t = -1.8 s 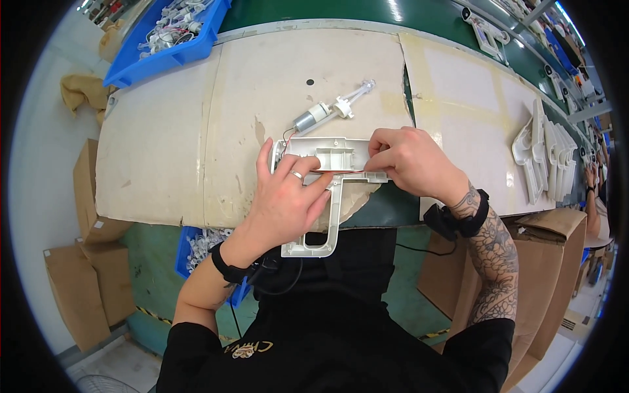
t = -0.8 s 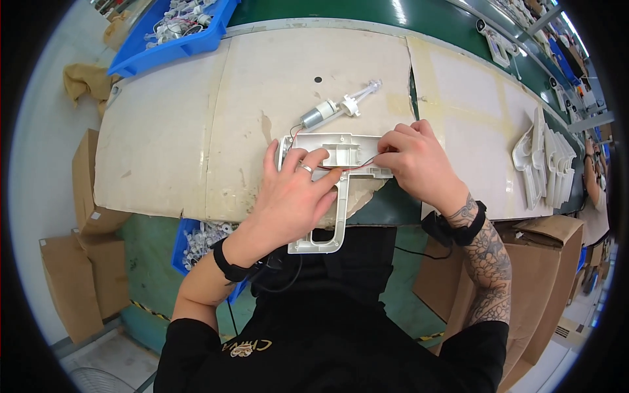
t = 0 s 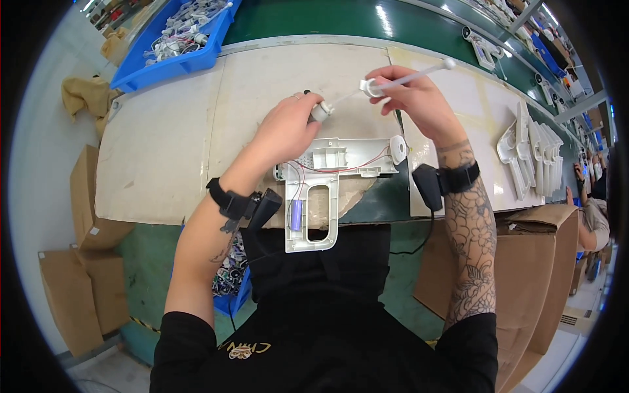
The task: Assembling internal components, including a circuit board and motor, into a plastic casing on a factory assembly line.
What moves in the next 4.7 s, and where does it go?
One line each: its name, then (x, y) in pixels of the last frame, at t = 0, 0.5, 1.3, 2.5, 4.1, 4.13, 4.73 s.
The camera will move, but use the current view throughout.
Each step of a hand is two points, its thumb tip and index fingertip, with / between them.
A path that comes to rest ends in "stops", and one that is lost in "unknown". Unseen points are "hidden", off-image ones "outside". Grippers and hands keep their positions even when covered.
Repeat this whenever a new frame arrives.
white gun-shaped plastic casing: (324, 177) (324, 182) (321, 177) (316, 182) stops
motor pump assembly with tubes: (326, 109) (333, 159) (331, 160) (314, 155) (310, 156) stops
round white nozzle cap with wires: (397, 149) (397, 149) (397, 149) (388, 165) (385, 168) stops
left hand: (315, 127)/(320, 102) (320, 175)/(331, 149) (313, 168)/(323, 147) (372, 162)/(379, 153) (372, 169)/(376, 160) stops
right hand: (376, 82)/(366, 83) (376, 173)/(370, 161) (370, 178)/(365, 163) (387, 176)/(391, 151) (380, 194)/(391, 157) stops

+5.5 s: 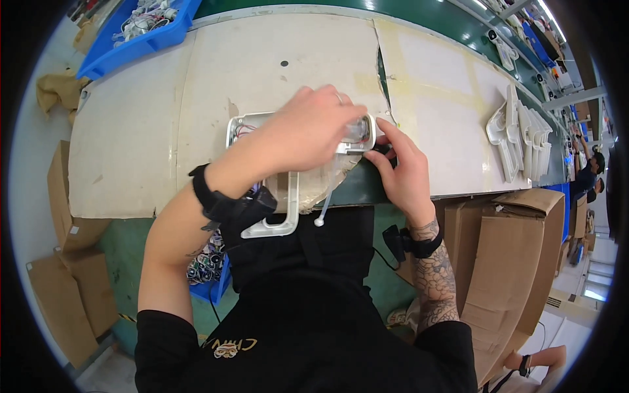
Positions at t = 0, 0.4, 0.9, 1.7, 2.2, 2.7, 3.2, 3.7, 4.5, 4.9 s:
round white nozzle cap with wires: (370, 131) (364, 117) (364, 119) (362, 117) (362, 115) (365, 120) (360, 118) stops
left hand: (341, 135)/(355, 120) (267, 177)/(260, 136) (274, 177)/(258, 138) (274, 173)/(254, 143) (276, 171)/(255, 142) (275, 167)/(256, 140) (283, 169)/(275, 129) (339, 159)/(335, 134) stops
right hand: (369, 158)/(379, 124) (349, 169)/(355, 133) (346, 165)/(357, 141) (342, 173)/(354, 140) (342, 160)/(355, 135) (344, 165)/(353, 138) (339, 173)/(352, 139) stops

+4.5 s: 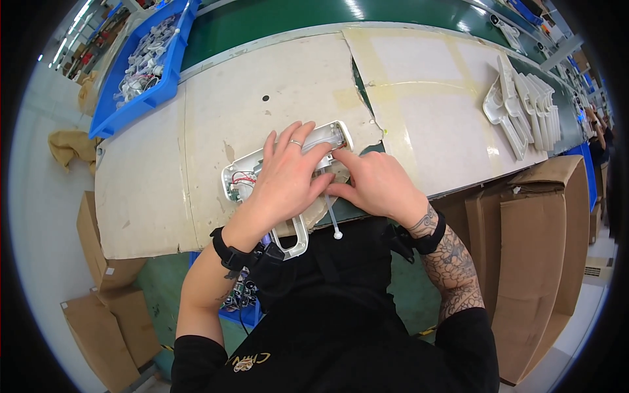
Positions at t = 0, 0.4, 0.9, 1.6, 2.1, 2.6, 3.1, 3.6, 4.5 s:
white gun-shaped plastic casing: (286, 180) (283, 179) (280, 178) (281, 183) (266, 139) (265, 16) (269, 13) outside outside
motor pump assembly with tubes: hidden hidden (283, 161) (280, 162) (272, 117) (297, 15) (292, 16) (297, 4) outside
round white nozzle cap with wires: (339, 135) (336, 133) (326, 134) (315, 138) (256, 89) outside outside outside outside
left hand: (328, 177)/(326, 150) (329, 176)/(327, 152) (269, 181)/(253, 151) (211, 198)/(200, 182) (215, 201)/(207, 189) (221, 204)/(219, 198) (225, 202)/(222, 198) (223, 202)/(221, 198) (215, 204)/(213, 201)
right hand: (331, 191)/(340, 160) (333, 189)/(338, 159) (334, 187)/(345, 164) (304, 265)/(286, 240) (310, 210)/(284, 188) (309, 64)/(303, 51) (297, 72)/(297, 63) (284, 39)/(284, 37) (276, 17)/(277, 12)

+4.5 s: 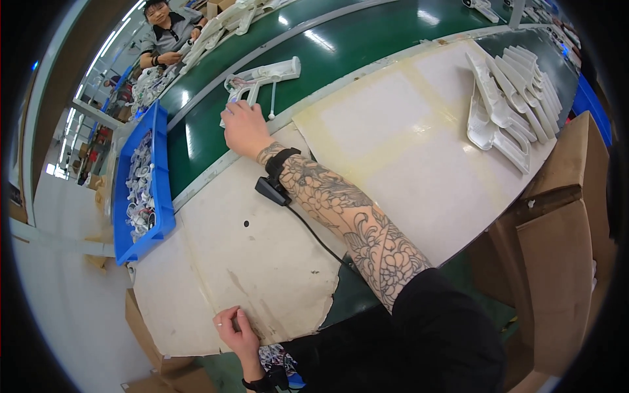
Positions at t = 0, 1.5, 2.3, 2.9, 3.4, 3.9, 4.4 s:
white gun-shaped plastic casing: (255, 85) (233, 84) stops
motor pump assembly with tubes: (255, 76) (283, 58) (283, 58) hidden hidden hidden hidden
left hand: (239, 313)/(238, 310) (252, 310)/(247, 307) (214, 320)/(211, 319) (175, 324)/(176, 324) (169, 322)/(171, 323) (168, 322)/(171, 324) (190, 363)/(193, 358)
right hand: (230, 124)/(228, 116) (350, 283)/(339, 254) (353, 285)/(347, 273) (297, 385)/(289, 384) (293, 378)/(279, 370) (290, 368)/(279, 356) (273, 381)/(271, 375)

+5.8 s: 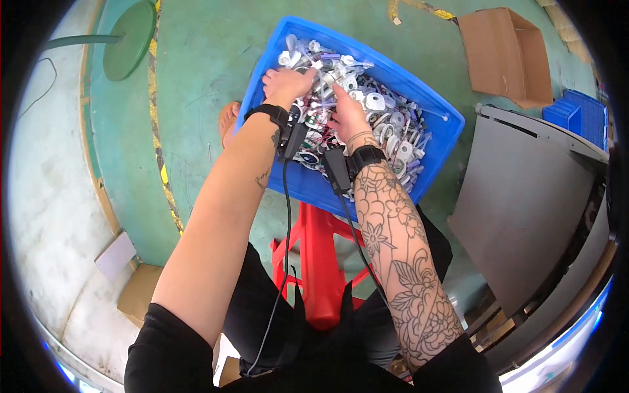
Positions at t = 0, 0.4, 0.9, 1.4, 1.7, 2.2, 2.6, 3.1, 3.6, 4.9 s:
bunch of wired motors and circuit boards: (316, 98) (318, 98) (311, 94) (321, 91) (318, 92) (313, 94) (313, 94) (318, 99) (319, 88) (535, 310)
left hand: (317, 72)/(279, 72) (319, 72)/(280, 69) (330, 72)/(287, 62) (332, 75)/(287, 63) (330, 78)/(288, 67) (328, 79)/(292, 67) (320, 83)/(297, 73) (314, 96)/(307, 89) (304, 95)/(299, 89) unknown
right hand: (334, 83)/(337, 96) (336, 73)/(335, 93) (338, 70)/(334, 96) (334, 75)/(330, 99) (337, 80)/(325, 96) (336, 79)/(338, 102) (334, 81)/(342, 106) (334, 95)/(330, 97) (335, 96)/(332, 102) unknown

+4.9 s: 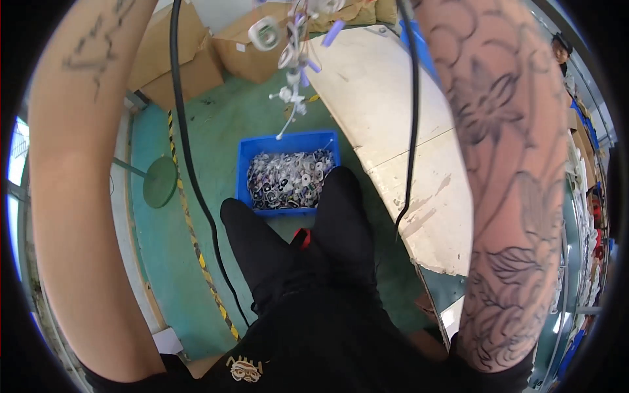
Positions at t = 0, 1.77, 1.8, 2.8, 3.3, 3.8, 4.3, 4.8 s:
bunch of wired motors and circuit boards: (300, 29) (406, 81) (409, 82) (370, 57) stops
bunch of wired motors and circuit boards: hidden hidden hidden (309, 178) (324, 195) (323, 199) (314, 199) (312, 196)
right hand: outside (415, 101)/(437, 102) (421, 104)/(440, 102) (306, 186)/(312, 192) (327, 183)/(348, 189) (324, 177)/(344, 188) (316, 176)/(331, 189) (313, 180)/(323, 194)

